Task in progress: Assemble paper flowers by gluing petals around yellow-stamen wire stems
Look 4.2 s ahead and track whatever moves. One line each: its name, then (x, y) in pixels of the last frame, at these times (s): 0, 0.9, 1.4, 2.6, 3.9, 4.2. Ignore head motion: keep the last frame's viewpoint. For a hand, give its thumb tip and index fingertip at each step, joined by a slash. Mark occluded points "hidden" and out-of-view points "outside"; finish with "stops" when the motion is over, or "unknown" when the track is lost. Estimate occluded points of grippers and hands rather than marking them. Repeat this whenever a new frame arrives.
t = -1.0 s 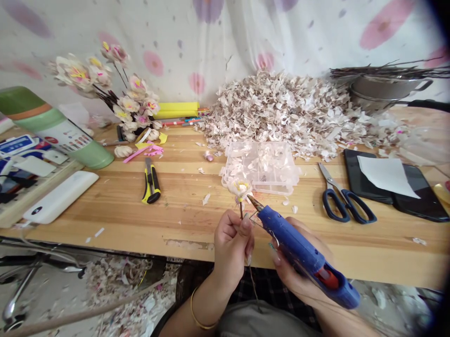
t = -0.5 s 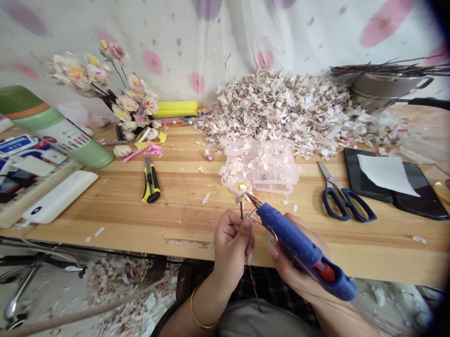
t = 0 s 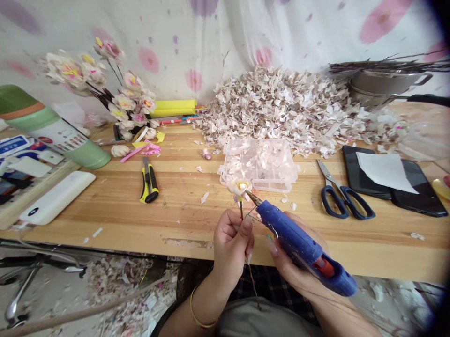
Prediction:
blue hot glue gun: (297, 243) (293, 245) (292, 244) hidden (174, 189) (174, 189)
paper flower on a brown stem: (240, 198) (239, 199) (239, 199) (230, 197) (170, 215) (210, 200)
left hand: (250, 218)/(240, 232) (248, 217)/(239, 232) (249, 217)/(239, 231) (238, 216)/(232, 233) (186, 235)/(187, 255) (221, 219)/(219, 238)

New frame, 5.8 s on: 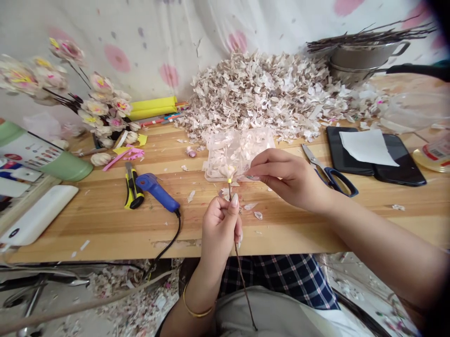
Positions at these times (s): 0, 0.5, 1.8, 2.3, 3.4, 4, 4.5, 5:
right hand: (257, 175)/(244, 181) (256, 175)/(242, 181) (252, 173)/(246, 167) (248, 173)/(249, 168) (255, 182)/(242, 182) (254, 187)/(240, 187) stops

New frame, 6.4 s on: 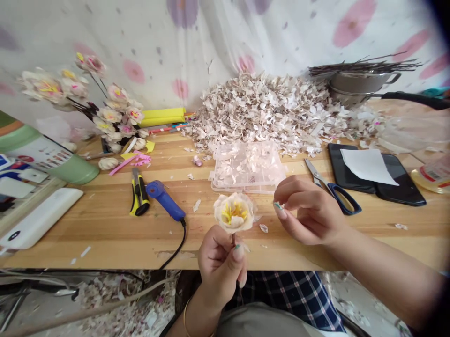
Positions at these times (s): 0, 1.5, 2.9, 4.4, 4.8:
paper flower on a brown stem: (233, 223) (259, 270) (268, 255) (269, 253) (252, 206)
left hand: (236, 249)/(238, 254) (248, 275)/(253, 281) (254, 264)/(256, 273) (257, 268)/(254, 268) (256, 224)/(249, 241)
right hand: (275, 210)/(286, 216) (269, 211)/(278, 212) (300, 227)/(300, 253) (287, 170)/(291, 192) (281, 164)/(276, 178)

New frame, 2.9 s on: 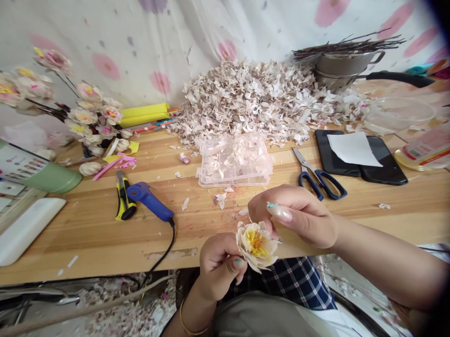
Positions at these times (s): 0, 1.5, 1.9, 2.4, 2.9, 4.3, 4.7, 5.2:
blue hot glue gun: (149, 201) (149, 201) (149, 201) (149, 201) (149, 201) (259, 181) (252, 206) (239, 210)
paper flower on a brown stem: (255, 247) (255, 246) (238, 200) (223, 201) (195, 220) (200, 189) stops
left hand: (241, 258)/(243, 266) (243, 262)/(242, 261) (241, 218)/(236, 235) (228, 221)/(223, 240) (195, 250)/(196, 268) (204, 202)/(205, 223) (207, 202)/(208, 218) (205, 204)/(207, 219)
right hand: (274, 220)/(278, 245) (265, 161)/(272, 183) (261, 155)/(259, 169) (239, 175)/(252, 185) (168, 224)/(178, 204) (242, 197)/(243, 193) (243, 217)/(248, 217) (240, 219)/(248, 223)

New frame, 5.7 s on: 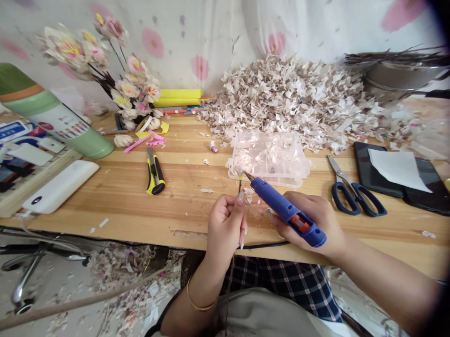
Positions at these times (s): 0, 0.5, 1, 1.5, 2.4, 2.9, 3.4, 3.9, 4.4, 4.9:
blue hot glue gun: (283, 207) (283, 206) (285, 206) (286, 204) (282, 207) (285, 206) (281, 207) (283, 208) (244, 171) (169, 178)
paper flower on a brown stem: (240, 177) (240, 177) (241, 178) (240, 178) (240, 178) (240, 178) (239, 179) (235, 178) (143, 190) (147, 202)
left hand: (246, 194)/(240, 211) (244, 192)/(239, 211) (246, 192)/(241, 211) (244, 192)/(241, 210) (243, 192)/(239, 209) (244, 193)/(239, 211) (243, 192)/(239, 211) (239, 192)/(235, 210) (160, 210)/(176, 225) (171, 229)/(184, 238)
right hand: (277, 215)/(287, 221) (278, 216)/(289, 222) (278, 214)/(287, 220) (279, 214)/(288, 219) (277, 217)/(284, 224) (278, 216)/(286, 221) (277, 218)/(285, 224) (276, 221)/(280, 221) (231, 191)/(232, 180) (155, 192)/(170, 184)

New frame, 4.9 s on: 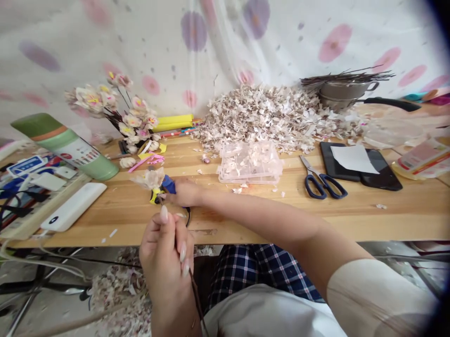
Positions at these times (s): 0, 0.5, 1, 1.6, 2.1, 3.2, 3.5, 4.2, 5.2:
paper flower on a brown stem: (156, 192) (202, 176) (215, 175) (223, 174) (220, 175) (223, 165) (232, 170) (235, 172) (245, 174)
small pale petal: hidden (236, 193) (238, 191) (238, 192) (235, 200) (259, 160) (260, 155) (257, 159) (249, 164)
left hand: (172, 207)/(182, 219) (209, 189)/(211, 204) (228, 185)/(224, 198) (240, 191)/(231, 198) (236, 196)/(228, 202) (229, 181)/(232, 189) (238, 184)/(242, 194) (240, 186)/(244, 196) (251, 186)/(255, 196)
right hand: (157, 200)/(170, 193) (242, 189)/(238, 193) (242, 189)/(238, 194) (243, 191)/(241, 190) (244, 197)/(236, 198) (261, 157)/(263, 162) (263, 152)/(265, 155) (258, 157)/(262, 160) (251, 162)/(253, 165)

